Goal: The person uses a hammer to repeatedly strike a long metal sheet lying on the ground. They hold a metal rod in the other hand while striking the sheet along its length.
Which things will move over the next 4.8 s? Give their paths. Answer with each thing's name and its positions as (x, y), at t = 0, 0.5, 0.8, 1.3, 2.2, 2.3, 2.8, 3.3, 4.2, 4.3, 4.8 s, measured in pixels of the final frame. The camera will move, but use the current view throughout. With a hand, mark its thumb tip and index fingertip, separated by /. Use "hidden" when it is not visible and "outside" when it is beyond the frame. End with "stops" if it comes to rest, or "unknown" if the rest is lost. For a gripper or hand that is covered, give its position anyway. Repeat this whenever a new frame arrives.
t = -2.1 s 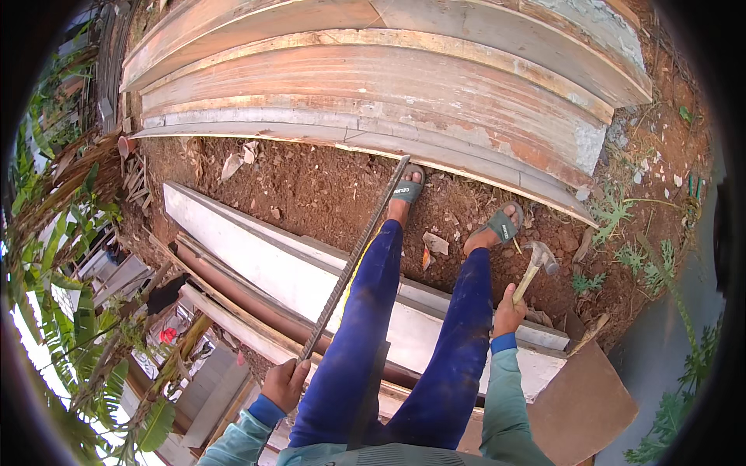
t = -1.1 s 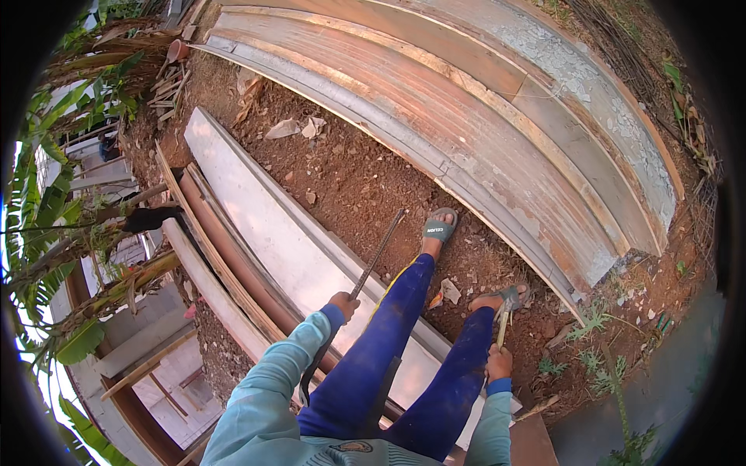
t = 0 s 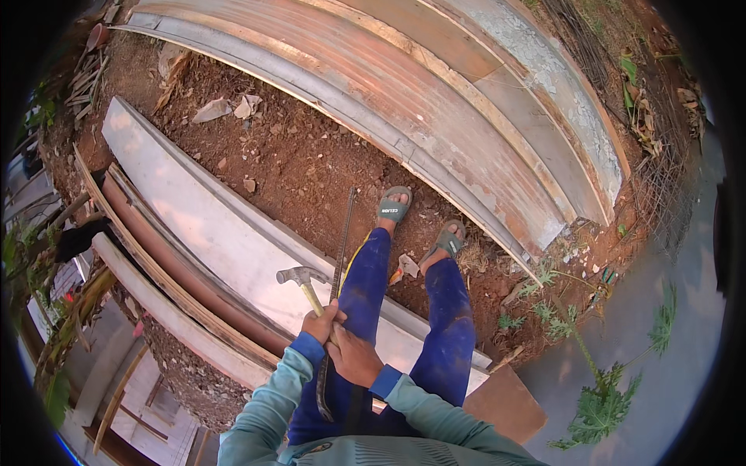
claw hammer with yellow handle: (316, 305) (326, 310) (328, 310) (341, 304) (455, 192) (429, 186) (460, 168) (464, 139) (444, 158) (446, 159) (431, 176)
long rebar crowbar: (333, 297) (342, 303) (343, 302) (348, 300) (347, 303) (347, 305) (351, 304) (351, 301) stops
left hand: (333, 298)/(341, 313) (335, 302)/(342, 325) (335, 302)/(343, 328) (344, 296)/(363, 314) (356, 314)/(361, 314) (356, 317)/(361, 316) (361, 317)/(364, 315) (361, 316)/(365, 315) (365, 323)/(361, 308) (365, 323)/(360, 308) (363, 317)/(361, 300)
right hand: (329, 343)/(334, 328) (363, 316)/(366, 316) (440, 271)/(440, 273) (349, 335)/(354, 331) (445, 199)/(444, 206) (429, 194)/(428, 201) (455, 183)/(453, 185) (466, 158)/(466, 152) (452, 165)/(453, 171) (453, 167)/(454, 173) (444, 187)/(437, 190)

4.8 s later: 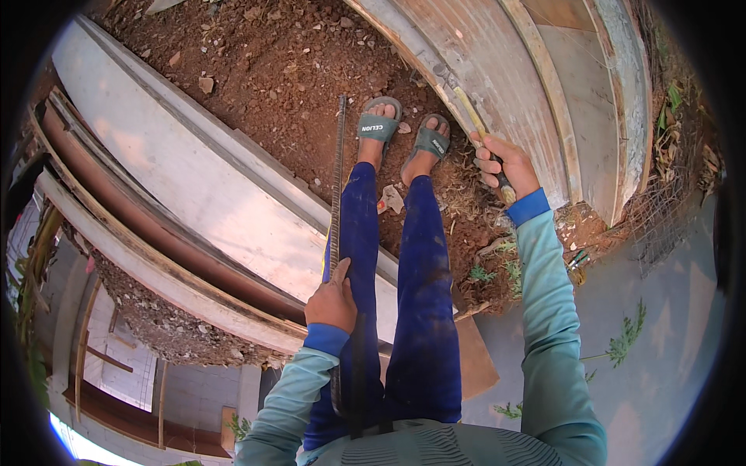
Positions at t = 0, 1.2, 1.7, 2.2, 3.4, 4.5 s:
claw hammer with yellow handle: (473, 116) (518, 58) (487, 53) (522, 65) (500, 99) (540, 116)
long rebar crowbar: (335, 254) (334, 252) (335, 253) (336, 253) (358, 240) (363, 235)
left hand: (347, 282)/(345, 259) (347, 282)/(347, 259) (348, 282)/(348, 259) (348, 282)/(349, 260) (368, 264)/(368, 236) (373, 264)/(375, 243)
right hand: (488, 139)/(475, 137) (533, 76)/(527, 69) (503, 73)/(503, 67) (530, 89)/(529, 82) (481, 116)/(488, 116) (526, 136)/(521, 133)

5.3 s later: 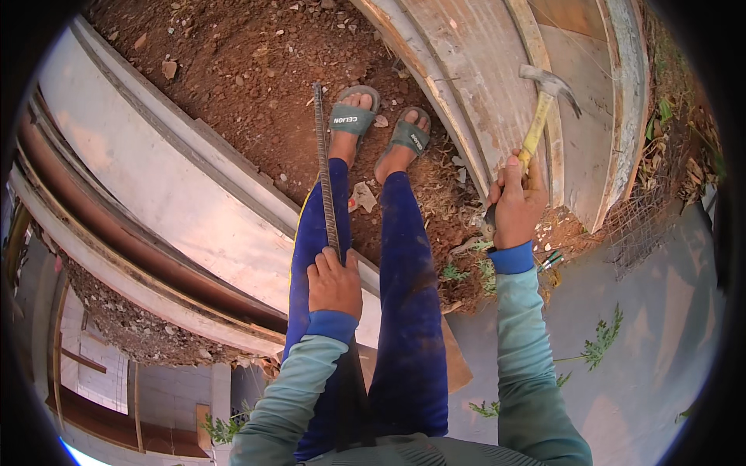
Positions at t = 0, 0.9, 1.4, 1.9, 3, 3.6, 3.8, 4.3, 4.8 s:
claw hammer with yellow handle: (532, 140) (498, 149) (493, 141) (510, 139) (548, 125) (493, 131) (551, 125) (517, 125) (495, 115)
left hand: (343, 272)/(346, 248) (423, 144)/(408, 129) (365, 67)/(358, 70) (400, 29)/(378, 32) (360, 2)/(346, 13) (355, 3)/(344, 15) (353, 2)/(343, 15) (357, 1)/(346, 16) (360, 0)/(347, 13)
right hand: (504, 157)/(499, 150) (484, 173)/(477, 167) (489, 171)/(501, 156) (525, 169)/(526, 156) (531, 148)/(518, 140) (494, 163)/(482, 155) (530, 153)/(518, 143) (498, 147)/(479, 142) (495, 142)/(475, 141)

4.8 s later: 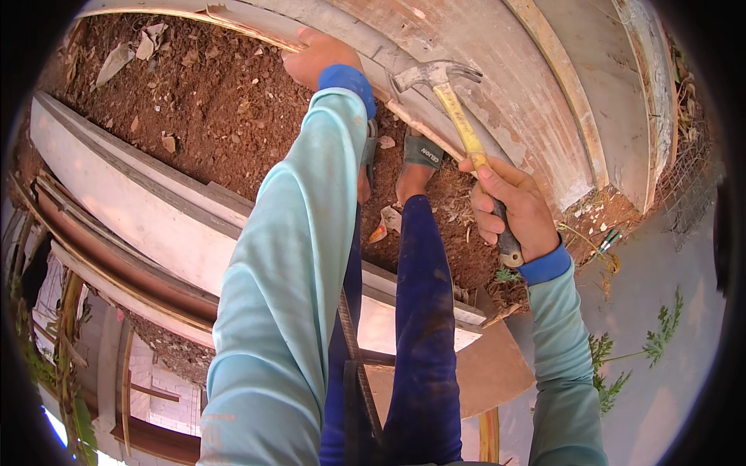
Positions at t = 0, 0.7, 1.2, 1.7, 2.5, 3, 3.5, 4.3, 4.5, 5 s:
claw hammer with yellow handle: (471, 142) (497, 71) (475, 60) stops
bent metal nail: hidden hidden (407, 93) (427, 82) (419, 86) (419, 90) hidden hidden hidden hidden
left hand: (300, 32)/(300, 47) (308, 16)/(309, 36) (406, 117)/(409, 107) (414, 102)/(418, 101) (415, 105)/(417, 101) (418, 104)/(419, 97) (424, 105)/(425, 101) (425, 105)/(424, 100) (420, 113)/(419, 107) (406, 114)/(409, 109)
right hand: (496, 160)/(475, 161) (500, 90)/(492, 88) (399, 69)/(405, 69) (423, 62)/(423, 70) (428, 67)/(430, 74) (426, 83)/(436, 81) (446, 85)/(443, 85) (453, 86)/(445, 84) (458, 98)/(441, 94) (437, 102)/(431, 99)

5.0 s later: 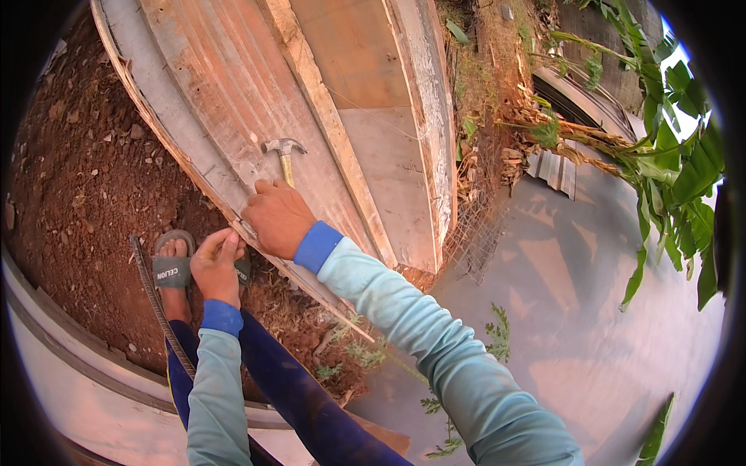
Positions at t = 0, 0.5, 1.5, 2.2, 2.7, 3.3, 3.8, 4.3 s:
left hand: (232, 233)/(233, 228) (237, 231)/(236, 225) (226, 227)/(230, 227) (222, 210)/(201, 203) (228, 197)/(208, 196) (186, 132)/(161, 153) (179, 138)/(158, 155) (177, 138)/(156, 157)
right hand: (260, 221)/(255, 219) (267, 222)/(262, 220) (255, 228)/(255, 223) (244, 229)/(245, 221) (250, 205)/(250, 206) (239, 199)/(237, 208) (247, 210)/(247, 218) (243, 207)/(244, 212)

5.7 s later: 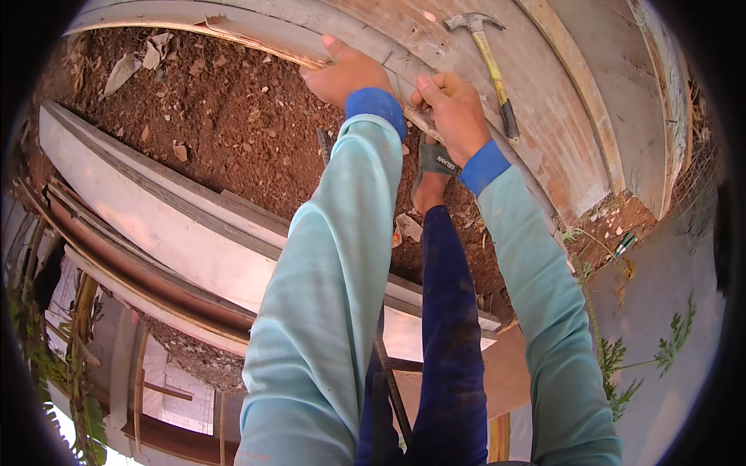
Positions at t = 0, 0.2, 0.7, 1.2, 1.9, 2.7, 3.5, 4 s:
claw hammer with yellow handle: (495, 72) (495, 72) (491, 63) (505, 88) (486, 100) (486, 176) (538, 222) (576, 261)
long rebar crowbar: (381, 352) (381, 352) (381, 352) (381, 352) (381, 352) (381, 352) (381, 352) (380, 304)
bent metal nail: (421, 99) (422, 96) (418, 93) (418, 93) (418, 103) hidden (355, 22) (355, 22)
left hand: (324, 40)/(312, 61) (327, 35)/(308, 57) (324, 34)/(307, 56) (323, 38)/(310, 57) (318, 34)/(312, 51) (321, 32)/(311, 48) (314, 32)/(308, 56) (358, 208)/(323, 191)
right hand: (417, 79)/(416, 91) (425, 72)/(421, 83) (483, 79)/(499, 73) (527, 101)/(504, 117) (509, 106)/(504, 135) (482, 190)/(467, 217) (535, 234)/(520, 247) (568, 276)/(563, 282)

